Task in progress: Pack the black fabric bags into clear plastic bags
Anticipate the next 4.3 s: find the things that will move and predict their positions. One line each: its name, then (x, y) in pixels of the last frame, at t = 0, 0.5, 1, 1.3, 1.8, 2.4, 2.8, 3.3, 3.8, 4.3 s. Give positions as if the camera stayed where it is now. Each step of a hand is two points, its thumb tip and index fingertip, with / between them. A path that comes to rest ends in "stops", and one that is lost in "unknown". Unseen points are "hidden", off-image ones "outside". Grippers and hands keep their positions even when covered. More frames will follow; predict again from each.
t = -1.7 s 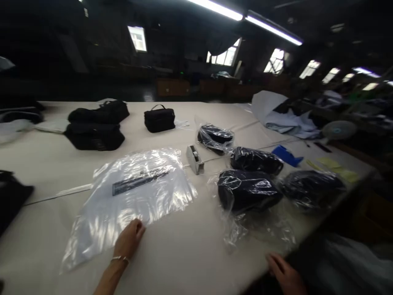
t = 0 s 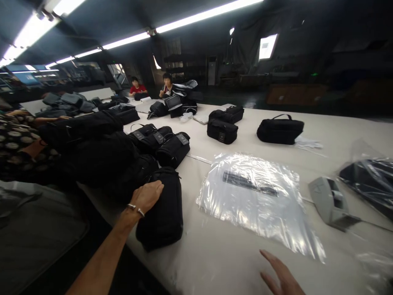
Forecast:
black fabric bag with hang tag: (161, 207) (171, 212) (216, 243) (276, 269) outside outside outside (278, 289) outside outside
left hand: (161, 186)/(159, 191) (141, 190)/(140, 185) (181, 220)/(181, 208) (234, 240)/(227, 223) (254, 250)/(244, 240) (296, 285)/(292, 264) outside (311, 261)/(309, 260) (284, 257)/(276, 256) (250, 271)/(266, 283)

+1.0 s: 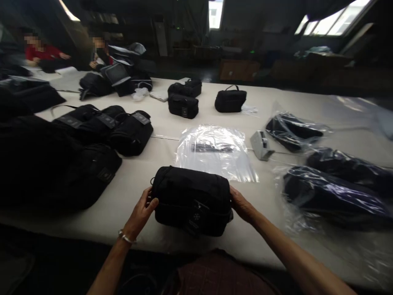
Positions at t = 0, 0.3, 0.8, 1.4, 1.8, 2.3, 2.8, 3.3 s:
black fabric bag with hang tag: (192, 200) (234, 196) (249, 213) (259, 215) (255, 217) (236, 208) (234, 219) (233, 225)
left hand: (157, 195)/(155, 186) (205, 190)/(199, 182) (220, 191)/(213, 189) (246, 199)/(243, 190) (277, 205)/(300, 215) (252, 183)/(251, 183) (238, 188)/(234, 189) (219, 205)/(229, 207)
right hand: (224, 187)/(217, 182) (279, 188)/(265, 180) (308, 205)/(302, 201) (276, 242)/(280, 247) (252, 270)/(253, 268) (290, 230)/(290, 234) (267, 208)/(264, 212) (265, 210)/(257, 200)

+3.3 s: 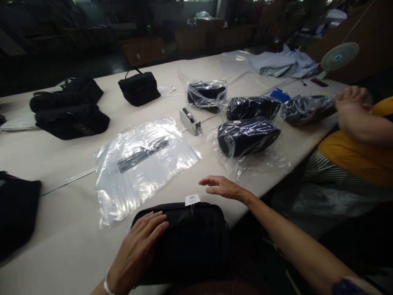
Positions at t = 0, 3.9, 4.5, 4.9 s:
black fabric bag with hang tag: (181, 242) hidden (193, 193) (193, 193)
clear plastic bag: hidden (145, 141) (140, 151) (139, 166)
right hand: (206, 192)/(199, 185) (159, 164)/(160, 165) (189, 146)/(190, 146) (190, 139)/(195, 142)

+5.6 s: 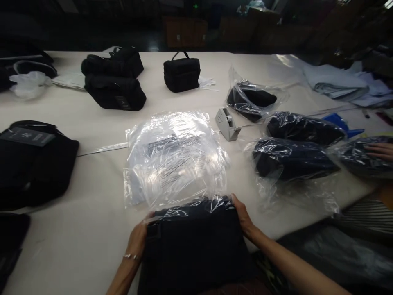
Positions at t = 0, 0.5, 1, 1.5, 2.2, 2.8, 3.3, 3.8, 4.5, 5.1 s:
black fabric bag with hang tag: (193, 246) (196, 243) (197, 240) (204, 234) (199, 205) (199, 190) (199, 208) (199, 210) (195, 188) (201, 201)
clear plastic bag: (183, 174) (188, 186) (194, 213) (200, 208) (197, 195) (200, 191) (199, 214) (198, 220) (191, 198) (199, 208)
left hand: (156, 224)/(160, 216) (139, 232)/(147, 229) (154, 251)/(153, 237) (156, 272)/(160, 267) (162, 201)/(157, 190) (157, 228)/(150, 235) unknown
right hand: (226, 202)/(224, 204) (242, 203)/(237, 212) unknown

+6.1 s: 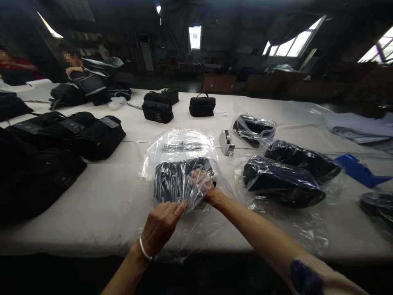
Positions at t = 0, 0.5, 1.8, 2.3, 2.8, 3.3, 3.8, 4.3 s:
left hand: (176, 206)/(184, 201) (139, 224)/(151, 215) (195, 197)/(207, 177) (201, 215)/(212, 201) (199, 230)/(209, 210) (152, 200)/(139, 187) (147, 209)/(143, 211) (125, 217)/(132, 217)

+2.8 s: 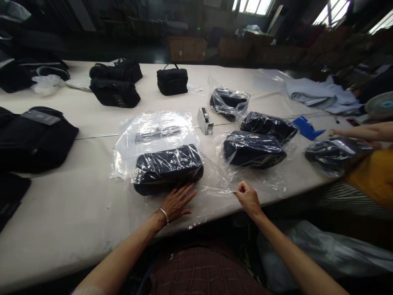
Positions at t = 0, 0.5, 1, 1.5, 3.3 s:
left hand: (189, 210)/(196, 192) (132, 203)/(111, 194) (129, 213)/(126, 214) (100, 234)/(112, 227) unknown
right hand: (231, 187)/(239, 192) (236, 185)/(235, 185) (217, 182)/(223, 184) unknown

